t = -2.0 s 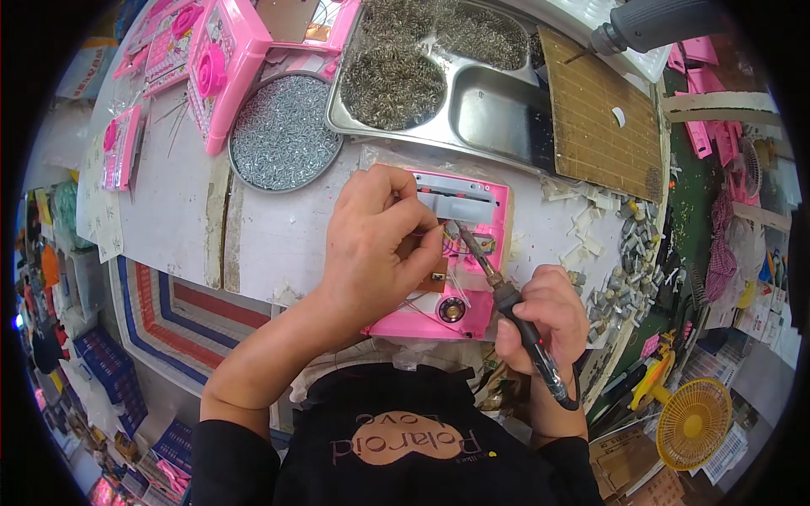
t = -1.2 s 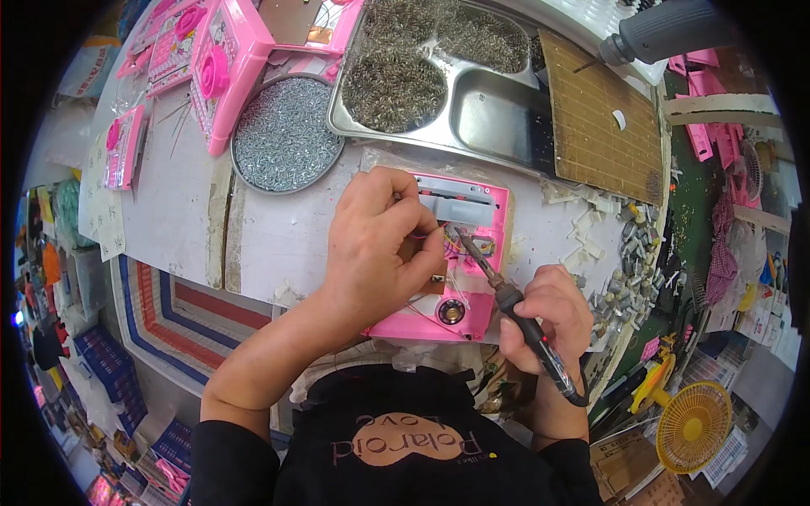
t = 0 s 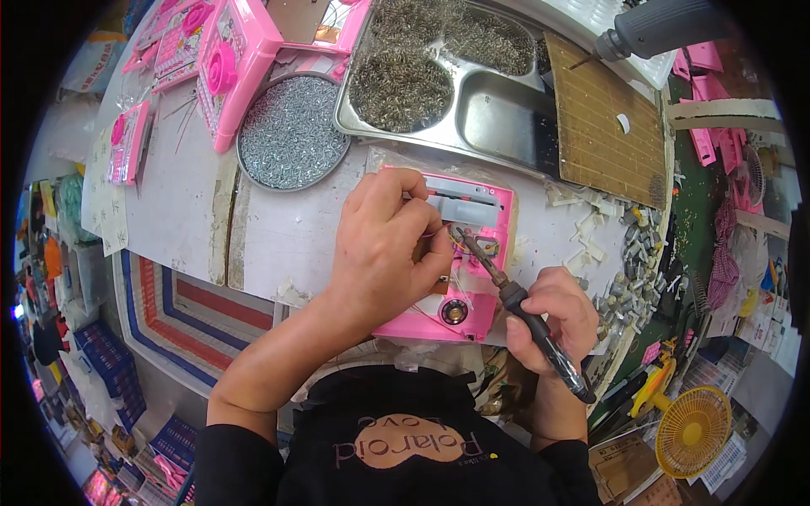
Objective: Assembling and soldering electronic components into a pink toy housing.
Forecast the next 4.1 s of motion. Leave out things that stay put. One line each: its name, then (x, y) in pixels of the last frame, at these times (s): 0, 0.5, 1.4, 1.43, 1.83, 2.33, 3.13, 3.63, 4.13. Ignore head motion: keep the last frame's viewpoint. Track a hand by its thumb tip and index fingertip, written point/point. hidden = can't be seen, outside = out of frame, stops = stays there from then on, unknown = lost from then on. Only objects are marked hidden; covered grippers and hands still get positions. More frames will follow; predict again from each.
soldering iron with black handle: (515, 299) (528, 307) (508, 231) (509, 231) (566, 296) (525, 354) (517, 355) (530, 356) (521, 352)
left hand: (431, 232)/(428, 225) (430, 231)/(427, 224) (456, 275)/(456, 263) (455, 275)/(456, 263) (454, 287)/(459, 279) (440, 298)/(450, 289) (443, 297)/(450, 288) (442, 300)/(449, 294) (442, 308)/(447, 299)
right hand: (506, 319)/(529, 301) (516, 329)/(542, 309) (473, 278)/(508, 240) (475, 277)/(508, 241) (527, 324)/(562, 307) (524, 369)/(534, 351) (515, 372)/(527, 356) (528, 374)/(542, 355) (518, 368)/(529, 351)

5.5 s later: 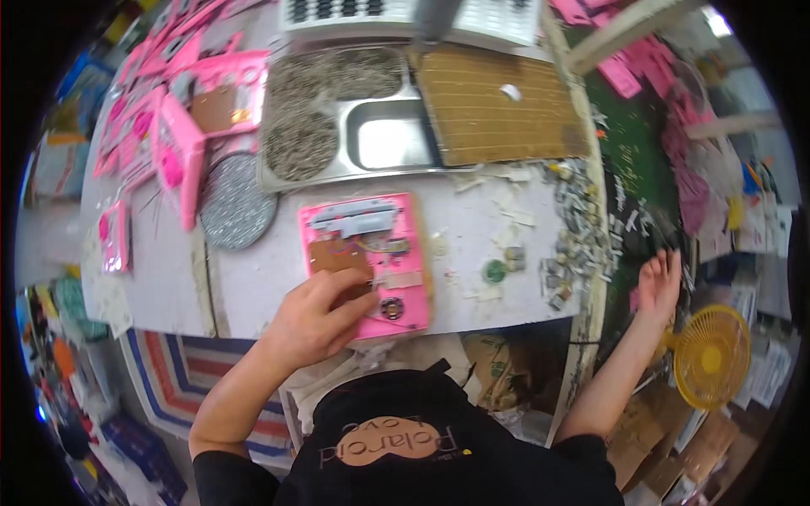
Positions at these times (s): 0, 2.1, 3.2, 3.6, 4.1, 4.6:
pink toy housing with electronics: (367, 263) (380, 279) (374, 275) (365, 281) stops
pink plastic back cover: hidden hidden (638, 90) (629, 197) (248, 192) (257, 226)
left hand: (354, 317)/(378, 295) (377, 275)/(385, 255) (382, 254)/(398, 241) (381, 232)/(406, 200) (220, 241)/(212, 186) (224, 271)/(227, 236)
right hand: (674, 252)/(667, 245) (421, 241)/(426, 243) (652, 100)/(660, 95) (681, 268)/(694, 258) (460, 125)/(481, 62) (426, 230)/(439, 198)

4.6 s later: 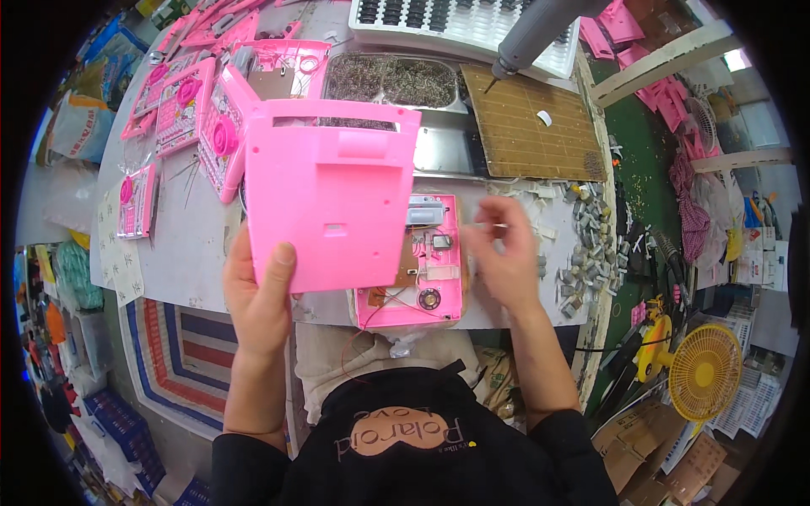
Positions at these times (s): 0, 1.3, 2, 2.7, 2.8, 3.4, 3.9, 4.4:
pink plastic back cover: (332, 196) (408, 258) stops
left hand: (273, 240)/(276, 208) (378, 310)/(355, 253) (362, 269)/(334, 216) (376, 287)/(350, 233) (366, 282)/(345, 230) (285, 214)/(278, 201) (307, 219)/(305, 217) (346, 242)/(344, 234)
right hand: (461, 231)/(475, 203) (456, 310)/(448, 258) (455, 309)/(447, 242) (443, 309)/(456, 231) (441, 307)/(455, 231) (437, 262)/(437, 223) (298, 168)/(299, 166) (439, 194)/(442, 187)

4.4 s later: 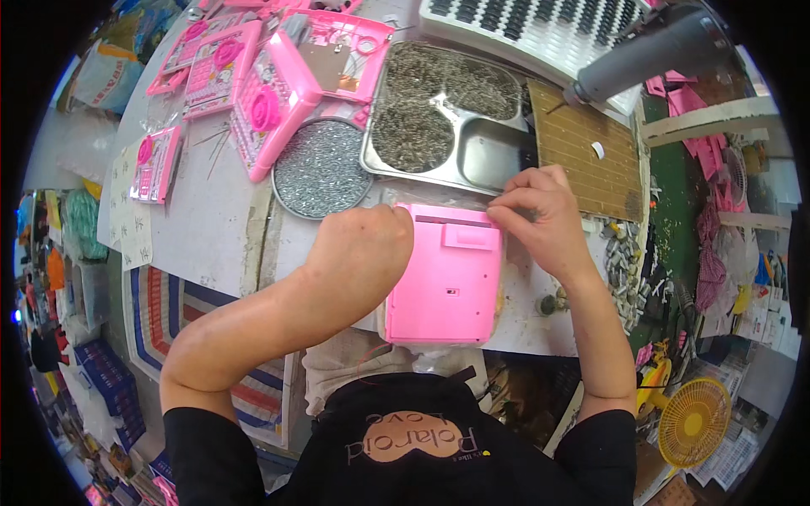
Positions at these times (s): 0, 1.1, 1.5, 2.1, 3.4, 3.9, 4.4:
gray electric screwdriver: (645, 57) (645, 57) (645, 57) (645, 57) (645, 57) (622, 346) (609, 324)
left hand: (387, 246)/(386, 239) (352, 228)/(353, 217) (456, 317)/(472, 307) (451, 327)/(478, 309) (381, 252)/(364, 248) (447, 317)/(448, 307) (368, 222)/(362, 205)
right hand: (493, 215)/(496, 207) (335, 149)/(338, 145) (327, 157)/(328, 151) (328, 135)/(339, 135) (658, 118)/(648, 81) (571, 383)/(573, 335) (556, 353)/(555, 304)

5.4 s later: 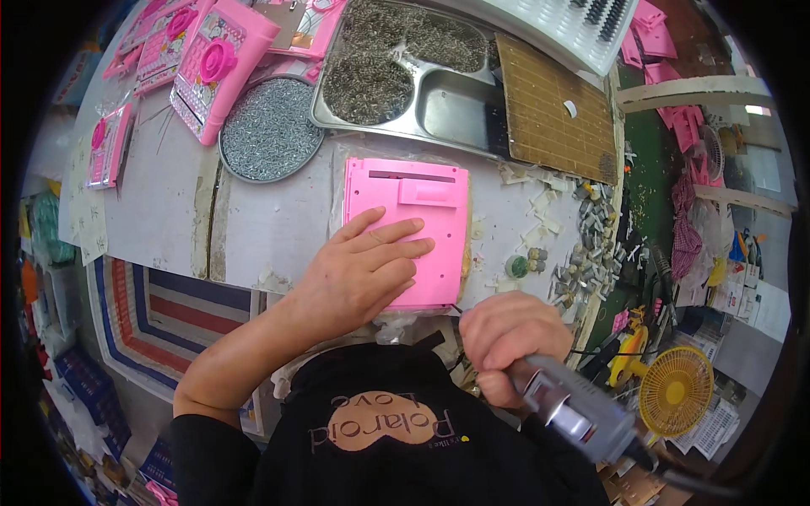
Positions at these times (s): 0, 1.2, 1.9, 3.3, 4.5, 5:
gray electric screwdriver: (551, 392) (628, 223) (597, 269) (510, 153) (476, 266) (464, 325)
left hand: (403, 282)/(413, 267) (406, 287)/(410, 278) (386, 259)/(387, 256) (289, 151)/(278, 155) (345, 248)/(341, 236) (282, 144)/(279, 144)
right hand: (466, 371)/(494, 362) (527, 218)/(549, 209) (538, 352)/(505, 283) (360, 163)/(391, 154) (348, 347)/(355, 258) (321, 341)/(339, 313)

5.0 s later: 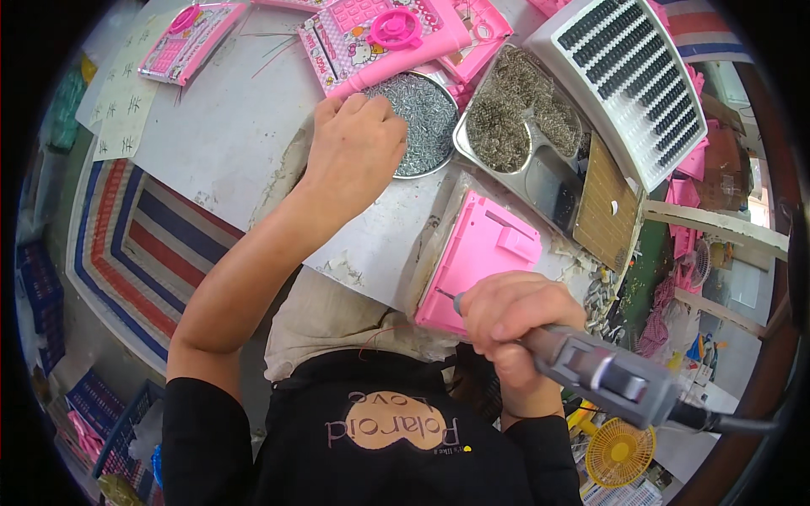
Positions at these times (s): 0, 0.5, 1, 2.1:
gray electric screwdriver: (570, 358) (612, 381) (578, 398) (644, 351)
left hand: (399, 141)/(395, 139) (429, 297)/(435, 287) (430, 309)/(460, 293) (459, 308)/(496, 290)
right hand: (478, 354)/(500, 334) (558, 406)/(562, 374) (518, 416)/(523, 384) (612, 324)/(613, 310)

